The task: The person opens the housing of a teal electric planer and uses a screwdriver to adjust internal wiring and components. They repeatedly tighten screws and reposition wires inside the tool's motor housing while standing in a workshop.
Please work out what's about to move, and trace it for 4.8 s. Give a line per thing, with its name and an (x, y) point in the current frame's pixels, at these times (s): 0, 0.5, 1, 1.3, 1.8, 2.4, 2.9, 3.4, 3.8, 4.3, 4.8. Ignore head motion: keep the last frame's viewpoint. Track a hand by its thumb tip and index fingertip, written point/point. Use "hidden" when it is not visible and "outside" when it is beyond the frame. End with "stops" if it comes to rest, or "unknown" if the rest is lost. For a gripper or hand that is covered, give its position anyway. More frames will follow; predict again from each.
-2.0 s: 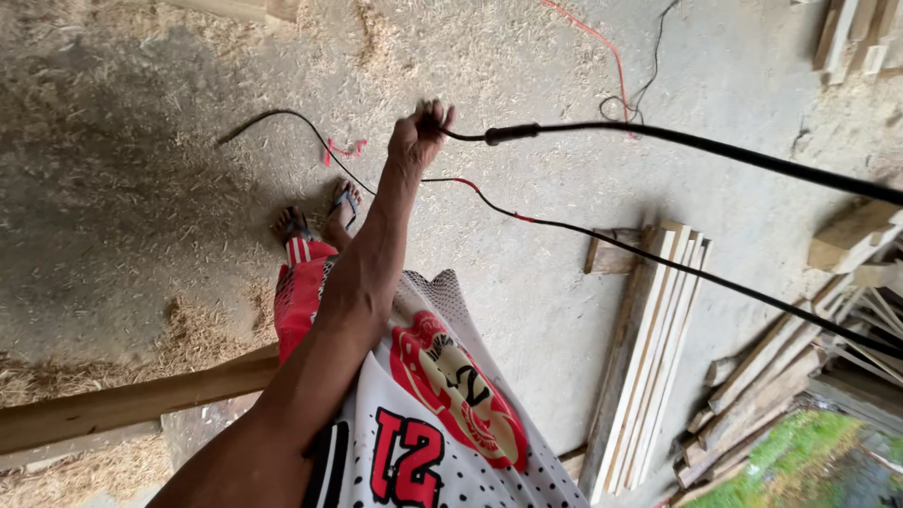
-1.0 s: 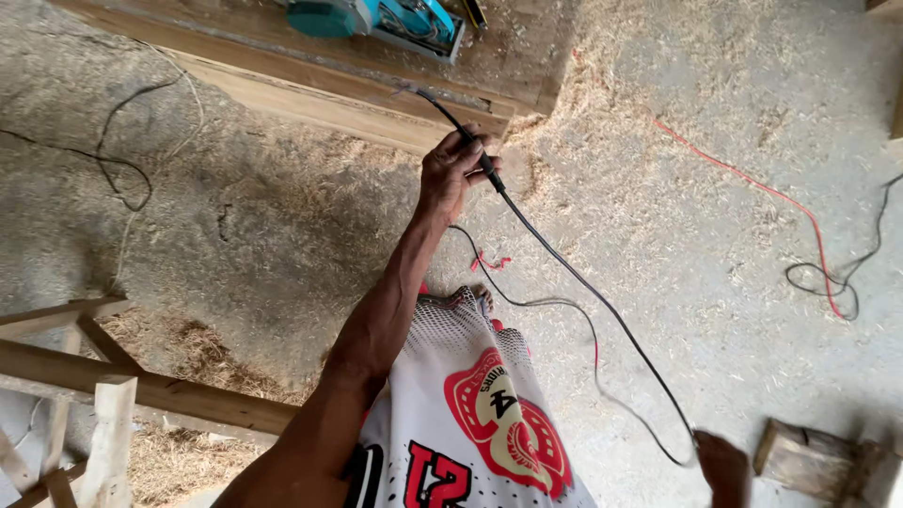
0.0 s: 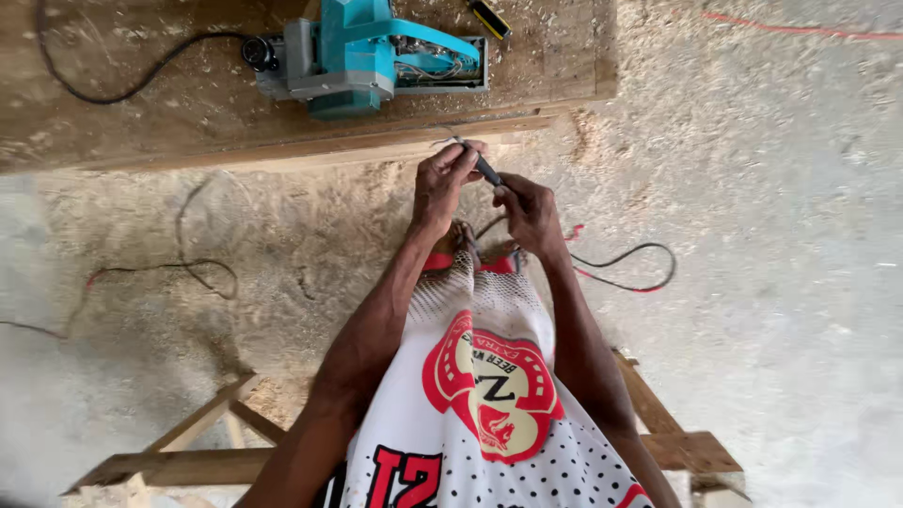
black power cord with rubber sleeve: (487, 171) (491, 133) (492, 88) (491, 82) (506, 64) (488, 95) (489, 117) (458, 162) (449, 169) (452, 137) (460, 137)
teal electric planer: (364, 59) (364, 59) (373, 72) (378, 69) (378, 52) (381, 67) (371, 67) (334, 98) (333, 101) (338, 92) (340, 71)
left hand: (472, 143)/(479, 134) (413, 104)/(408, 83) (407, 53)/(414, 32) (411, 19)/(413, 9) outside outside/(432, 1) (407, 20)/(413, 20) (370, 78)/(379, 66) (355, 88)/(365, 69) (356, 47)/(365, 49) (361, 46)/(376, 35)
right hand: (497, 186)/(489, 179) (498, 137)/(493, 126) (494, 79)/(492, 76) (496, 75)/(491, 71) (504, 65)/(503, 53) (496, 85)/(487, 94) (473, 112)/(483, 106) (444, 157)/(449, 155) (438, 163)/(443, 158) (439, 129)/(442, 138) (449, 129)/(450, 129)

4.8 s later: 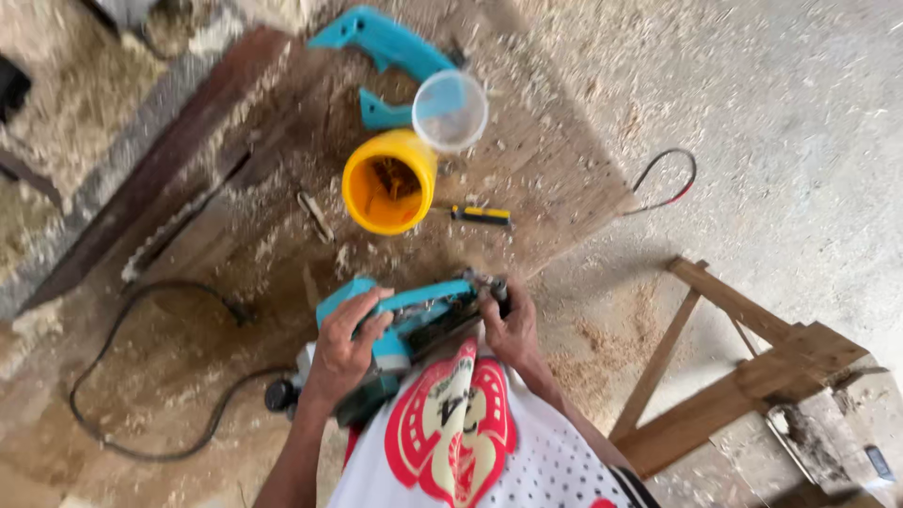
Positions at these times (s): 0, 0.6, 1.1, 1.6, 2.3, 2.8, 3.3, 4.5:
black power cord with rubber sleeve: (499, 294) (508, 142) (535, 184) (550, 199) (538, 194) (532, 189) (535, 197) (467, 321)
clear plastic cup: (450, 111) (441, 136) (477, 191) (474, 175) stops
teal plastic handle cover: (392, 48) (392, 48) (392, 48) (392, 48) (397, 62) (365, 63) hidden hidden
left hand: (386, 317)/(386, 291) (379, 333)/(378, 311) (382, 339)/(380, 315) (290, 198)/(299, 191) (381, 141)/(388, 113) (360, 137)/(360, 109) (305, 136)/(300, 151) (411, 336)/(403, 320)
right hand: (486, 295)/(485, 290) (495, 149)/(503, 138) (517, 182)/(526, 188) (544, 204)/(548, 186) (535, 196)/(534, 194) (532, 194)/(531, 189) (536, 201)/(529, 195) (466, 325)/(462, 314)

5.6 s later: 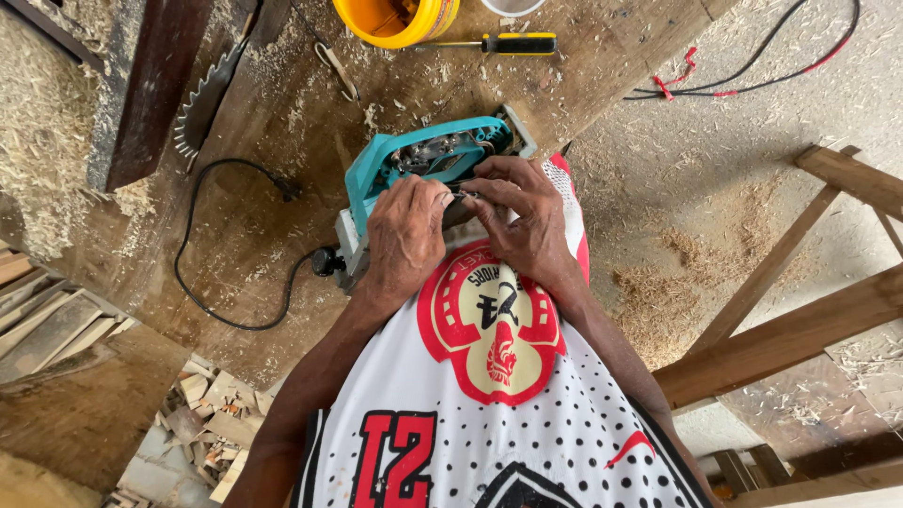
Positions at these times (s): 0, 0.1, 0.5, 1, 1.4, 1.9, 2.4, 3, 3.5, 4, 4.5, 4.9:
black power cord with rubber sleeve: (468, 195) (469, 194) (471, 182) (466, 191) (461, 186) (461, 174) (514, 160) (510, 137) (516, 121) (521, 127) (505, 99) (483, 109)
left hand: (447, 199)/(442, 194) (449, 196)/(442, 192) (456, 192)/(450, 184) (457, 193)/(453, 187) (452, 186)/(447, 179) (448, 176)/(447, 168) (419, 163)/(423, 147) (437, 191)/(437, 175) (512, 133)/(506, 113) (514, 132)/(521, 109) (512, 86)/(505, 68) (482, 94)/(480, 84)
right hand: (471, 205)/(469, 185) (472, 201)/(470, 183) (482, 183)/(479, 176) (476, 198)/(473, 189) (470, 196)/(468, 185) (465, 185)/(466, 179) (492, 156)/(495, 147) (487, 131)/(487, 124) (506, 113)/(505, 114) (505, 97)/(507, 95) (485, 85)/(479, 91) (462, 101)/(458, 103)

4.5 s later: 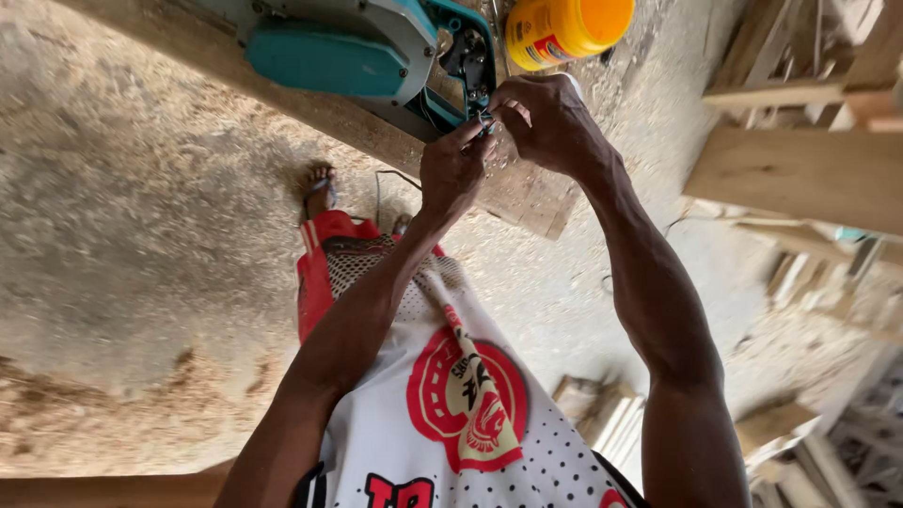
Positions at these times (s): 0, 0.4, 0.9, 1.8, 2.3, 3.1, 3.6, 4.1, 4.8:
black power cord with rubber sleeve: (483, 130) (479, 113) (492, 110) (349, 129) (396, 142) (417, 157) (398, 171) (394, 174) (401, 199)
teal electric planer: (360, 45) (360, 45) (360, 45) (362, 11) (398, 14) outside stops
left hand: (491, 132)/(494, 121) (487, 108)/(483, 104) (492, 116)/(487, 118) (330, 76)/(308, 46) (414, 125)/(417, 121) (427, 152)/(426, 152) (412, 144)/(412, 152) (411, 175)/(422, 165) (408, 188)/(408, 194)
right hand: (501, 108)/(495, 104) (497, 92)/(498, 88) (503, 87)/(503, 86) (471, 85)/(446, 89) (489, 90)/(462, 84) (450, 152)/(443, 148) (434, 159)/(427, 153) (438, 180)/(414, 183) (439, 208)/(452, 198)

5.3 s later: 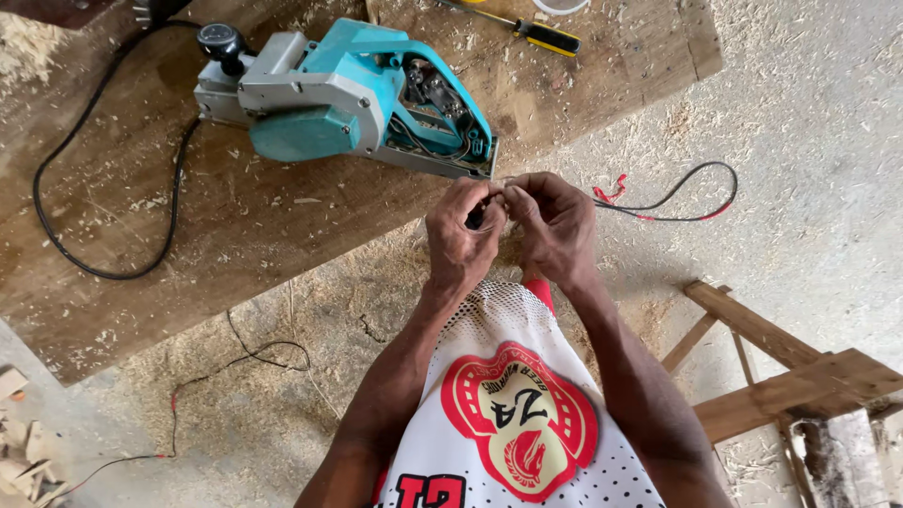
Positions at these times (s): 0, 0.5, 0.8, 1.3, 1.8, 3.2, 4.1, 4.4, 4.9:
black power cord with rubber sleeve: (480, 213) (470, 213) (469, 210) (471, 200) (474, 183) (490, 164) (497, 182) (490, 186) (472, 194)
yellow and black screwdriver: (536, 32) (536, 32) (536, 32) (536, 32) (536, 32) (536, 32) (523, 35) (572, 183) (497, 246)
left hand: (498, 202)/(497, 188) (484, 200)/(481, 189) (480, 197)/(476, 186) (480, 187)/(483, 183) (479, 188)/(486, 168) (492, 164)/(489, 148) (482, 142)/(482, 130) (464, 145)/(464, 131) (473, 161)/(481, 141)
right hand: (514, 192)/(509, 190) (501, 192)/(495, 183) (497, 190)/(493, 187) (495, 189)/(489, 174) (499, 160)/(486, 155) (506, 135)/(504, 152) (525, 35)/(532, 20) (573, 190)/(573, 174) (499, 260)/(504, 240)

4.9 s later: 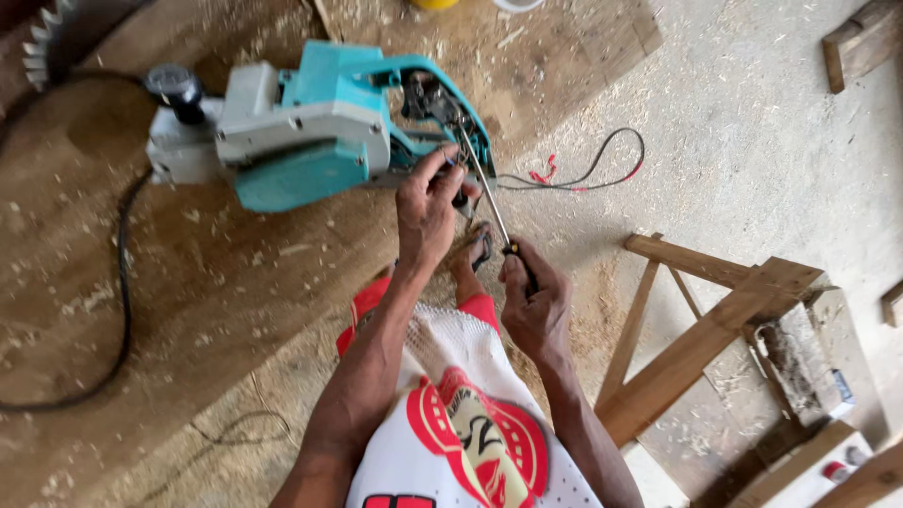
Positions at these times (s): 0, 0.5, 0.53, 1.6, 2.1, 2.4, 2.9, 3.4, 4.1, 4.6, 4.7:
yellow and black screwdriver: (508, 246) (501, 248) (502, 248) (510, 241) (510, 239) (518, 231) (502, 239) (507, 237) (508, 234) (497, 154) (495, 150)
right hand: (515, 259)/(511, 238) (502, 263)/(509, 238) (501, 261)/(511, 236) (518, 248)/(526, 233) (511, 250)/(523, 219) (518, 253)/(519, 226) (498, 257)/(511, 242) (500, 256)/(517, 243) (510, 265)/(512, 254) (475, 169)/(477, 166) (466, 164)/(467, 165)

